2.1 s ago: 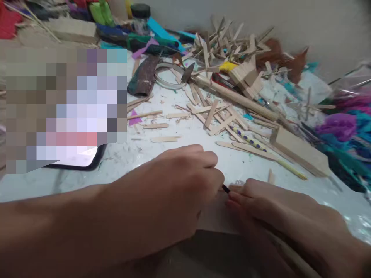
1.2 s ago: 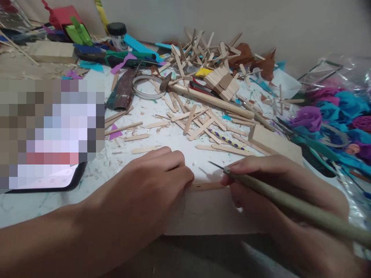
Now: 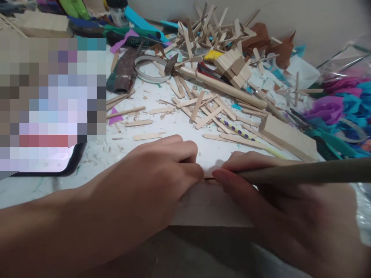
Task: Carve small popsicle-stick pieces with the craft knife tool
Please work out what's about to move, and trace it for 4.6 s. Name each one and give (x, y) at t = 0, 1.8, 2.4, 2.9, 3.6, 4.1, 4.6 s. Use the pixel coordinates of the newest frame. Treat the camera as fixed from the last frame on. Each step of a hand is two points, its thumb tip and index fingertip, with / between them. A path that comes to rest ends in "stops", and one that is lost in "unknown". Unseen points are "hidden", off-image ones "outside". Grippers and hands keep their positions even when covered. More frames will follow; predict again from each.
craft knife with long olive handle: (284, 175) (307, 182) (290, 191) (286, 202) (233, 221) (239, 221) (249, 226)
left hand: (183, 174)/(191, 195) (180, 173)/(188, 195) (181, 176)/(190, 195) (187, 175)/(188, 197) (192, 182)/(186, 205) (191, 186)/(188, 202) (189, 187)/(188, 201)
right hand: (219, 172)/(226, 195) (240, 167)/(241, 185) (230, 177)/(231, 197) (225, 180)/(224, 199) (223, 214)/(205, 213) (212, 205)/(206, 217) (226, 213)/(211, 215)

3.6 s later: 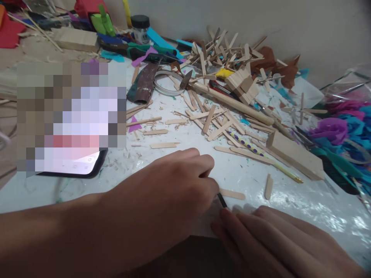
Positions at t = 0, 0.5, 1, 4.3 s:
craft knife with long olive handle: (246, 236) (252, 236) (263, 242) (282, 247)
right hand: (237, 227)/(218, 225) (226, 218)/(219, 230) (238, 227)/(226, 227) (239, 207)/(235, 224)

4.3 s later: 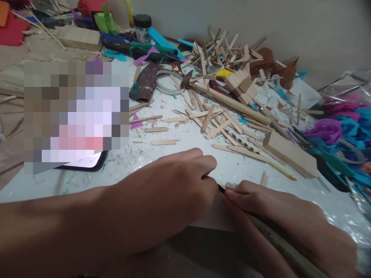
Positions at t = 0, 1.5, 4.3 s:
craft knife with long olive handle: (272, 235) (309, 204) (284, 188)
small notched popsicle stick: (227, 186) (219, 170) (214, 189)
left hand: (200, 191)/(197, 204) (211, 206)/(211, 211) (203, 180)/(207, 195)
right hand: (235, 200)/(230, 216) (250, 182)/(241, 164) (260, 181)/(256, 195)

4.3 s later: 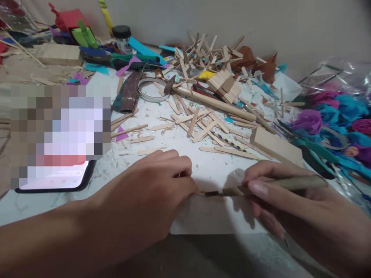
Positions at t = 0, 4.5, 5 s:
small notched popsicle stick: (201, 193) (209, 197) (208, 198)
left hand: (189, 186)/(196, 200) (190, 187)/(189, 205) (189, 186)/(188, 205)

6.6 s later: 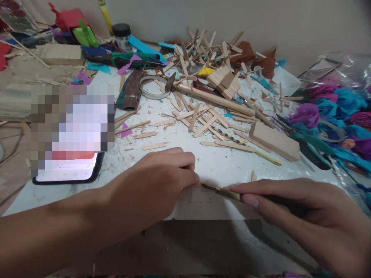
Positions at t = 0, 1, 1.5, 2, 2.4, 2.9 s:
craft knife with long olive handle: (258, 201) (251, 205) (254, 210) (253, 206) (255, 210) (252, 208)
right hand: (241, 192)/(229, 196) (263, 214)/(230, 195) (283, 237)/(244, 201) (257, 210)/(235, 197) (251, 205)/(223, 199) (255, 209)/(224, 197)

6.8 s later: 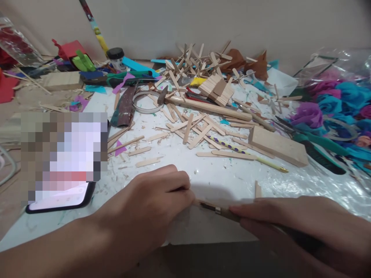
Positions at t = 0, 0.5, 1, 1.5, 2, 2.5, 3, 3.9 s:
craft knife with long olive handle: (255, 222) (253, 229) (256, 232) (254, 229) (256, 236) (253, 229) stops
left hand: (180, 195)/(191, 213) (183, 193)/(195, 207) (184, 193)/(190, 213) (188, 194)/(195, 208) (185, 193)/(187, 217) (186, 195)/(189, 216) (189, 193)/(185, 220) (188, 193)/(191, 209)
right hand: (248, 218)/(228, 218) (266, 230)/(223, 215) (249, 232)/(226, 226) (262, 233)/(226, 216) (255, 259)/(225, 223) (261, 236)/(227, 215) (263, 239)/(227, 216) (257, 231)/(226, 218)

